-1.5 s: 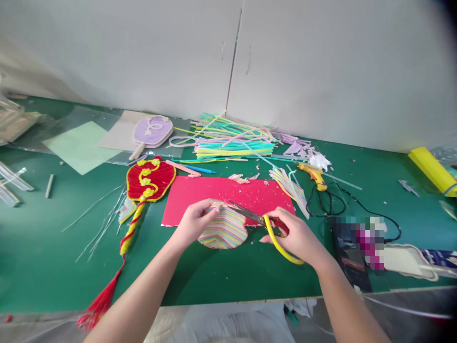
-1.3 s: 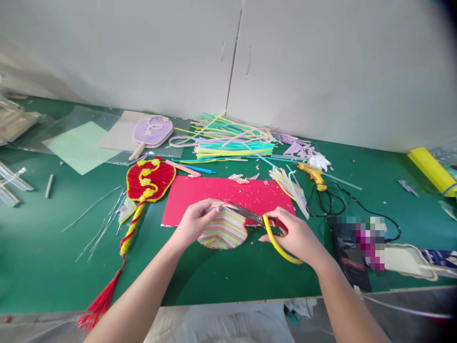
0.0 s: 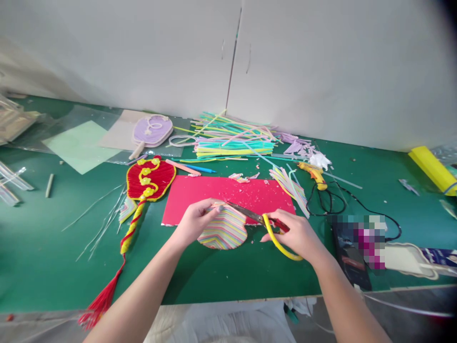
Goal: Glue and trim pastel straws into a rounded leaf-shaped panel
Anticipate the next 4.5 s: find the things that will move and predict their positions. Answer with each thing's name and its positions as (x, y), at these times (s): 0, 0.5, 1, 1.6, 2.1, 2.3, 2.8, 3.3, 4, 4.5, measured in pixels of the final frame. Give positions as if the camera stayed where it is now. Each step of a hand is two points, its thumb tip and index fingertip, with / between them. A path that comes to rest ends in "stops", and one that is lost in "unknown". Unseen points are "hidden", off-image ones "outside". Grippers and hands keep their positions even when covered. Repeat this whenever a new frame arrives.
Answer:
left hand: (223, 208)/(224, 210) (223, 208)/(223, 212) (223, 209)/(223, 213) (224, 209)/(224, 212) (223, 210)/(225, 212) (223, 210)/(224, 213) (223, 211)/(224, 215) (223, 212)/(226, 213) (222, 212)/(222, 220) (225, 212)/(225, 205)
right hand: (263, 235)/(263, 221) (264, 235)/(264, 220) (264, 238)/(266, 217) (262, 233)/(265, 217) (259, 232)/(262, 216) (258, 232)/(262, 217) (259, 234)/(263, 210) (258, 230)/(260, 214) (259, 224)/(258, 209) (259, 222)/(262, 208)

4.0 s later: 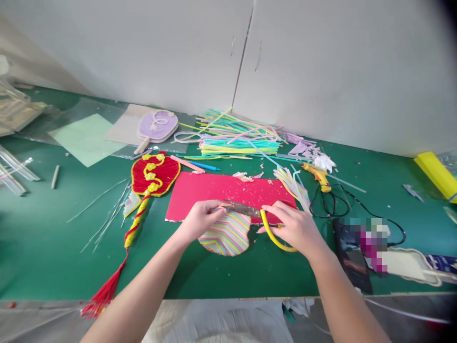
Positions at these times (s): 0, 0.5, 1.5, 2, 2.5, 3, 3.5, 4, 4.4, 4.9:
pastel striped leaf-shaped panel: (226, 232) (225, 232) (228, 235) (235, 227) (232, 238) (232, 238) (231, 229) (231, 234) stops
scissors with yellow and red handles: (261, 215) (266, 211) (261, 211) (264, 205) (266, 206) (267, 205) (282, 211) (272, 218) (268, 218) (267, 218)
left hand: (227, 209)/(226, 217) (230, 210)/(229, 203) (232, 214)/(226, 215) (229, 216)/(224, 218) (233, 218)/(224, 226) (233, 218)/(224, 226) (229, 210)/(225, 217) (229, 211)/(230, 214) stops
right hand: (263, 223)/(263, 209) (263, 221)/(266, 207) (251, 222)/(255, 212) (248, 213)/(254, 206) (253, 212)/(256, 207) (252, 209)/(258, 204) (270, 221)/(278, 208) (267, 232)/(274, 213) (264, 229)/(269, 215) (262, 230)/(268, 216)

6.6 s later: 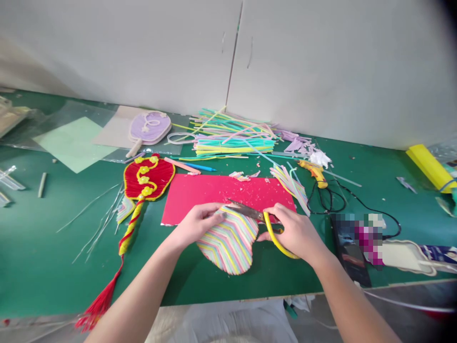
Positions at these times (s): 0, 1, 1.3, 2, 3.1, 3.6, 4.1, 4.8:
pastel striped leaf-shaped panel: (228, 239) (228, 240) (228, 240) (228, 240) (230, 233) (230, 233) (227, 233) (231, 230)
scissors with yellow and red handles: (264, 218) (263, 219) (262, 219) (263, 221) (269, 186) (275, 189) stops
left hand: (227, 215)/(231, 214) (228, 218)/(228, 224) (228, 219)/(228, 224) (226, 220)/(230, 221) (227, 213)/(229, 214) (228, 213)/(229, 216) (228, 214)/(229, 217) (229, 212)/(230, 211)
right hand: (260, 232)/(265, 214) (260, 232)/(265, 217) (259, 232)/(264, 218) (260, 233)/(265, 223) (273, 194)/(272, 184) (244, 207)/(241, 207) (239, 208)/(239, 211) (245, 218)/(243, 208)

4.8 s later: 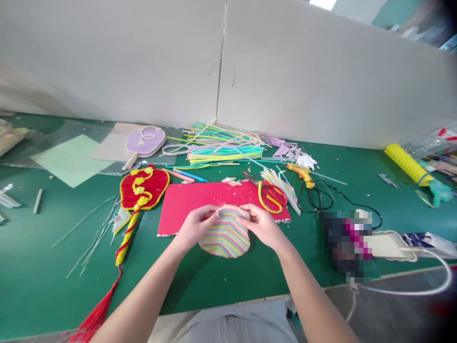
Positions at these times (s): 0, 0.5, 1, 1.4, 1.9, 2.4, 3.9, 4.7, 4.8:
pastel striped leaf-shaped panel: (225, 232) (221, 228) (223, 230) (225, 213) (238, 181) (246, 195) (232, 178) stops
yellow hot glue gun: (302, 173) (301, 171) (302, 163) (329, 153) (271, 185) (273, 184) (256, 188) (270, 180) (268, 181)
left hand: (222, 214)/(223, 214) (217, 207)/(215, 209) (223, 212)/(218, 211) (221, 202)/(216, 199) (236, 170)/(228, 172) (242, 173)/(237, 177) (229, 164)/(223, 157) (227, 170)/(225, 166) (228, 171)/(227, 168)
right hand: (237, 220)/(236, 211) (302, 173)/(303, 174) (297, 168)/(301, 170) (309, 156)/(313, 155) (259, 185)/(259, 187) (260, 185)/(262, 190) (252, 190)/(253, 195) (256, 189)/(265, 189) (255, 190)/(264, 190)

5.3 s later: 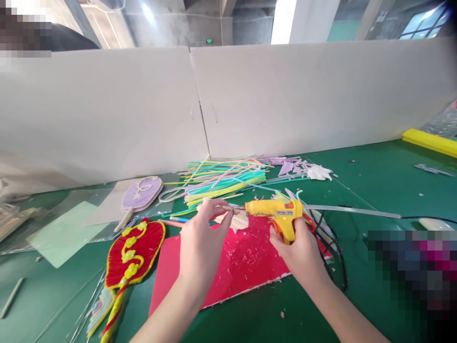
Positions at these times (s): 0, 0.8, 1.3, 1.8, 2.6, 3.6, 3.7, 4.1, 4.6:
pastel striped leaf-shaped panel: (233, 217) (233, 217) (233, 217) (231, 216) (222, 224) (243, 282) (243, 284) (262, 265) (260, 266)
yellow hot glue gun: (278, 212) (279, 211) (280, 210) (280, 209) (285, 206) (290, 211) stops
left hand: (229, 214)/(228, 209) (226, 215)/(228, 209) (225, 213)/(226, 208) (223, 211)/(223, 206) (209, 198)/(212, 210) (258, 239)/(255, 259) (252, 230)/(254, 249) (241, 241)/(240, 252) (242, 249)/(238, 259)
right hand: (271, 227)/(280, 224) (275, 229)/(278, 220) (275, 229)/(280, 221) (277, 228)/(282, 223) (284, 214)/(289, 219) (265, 252)/(261, 246) (263, 254)/(262, 250) (268, 242)/(272, 243) (266, 245)/(271, 246)

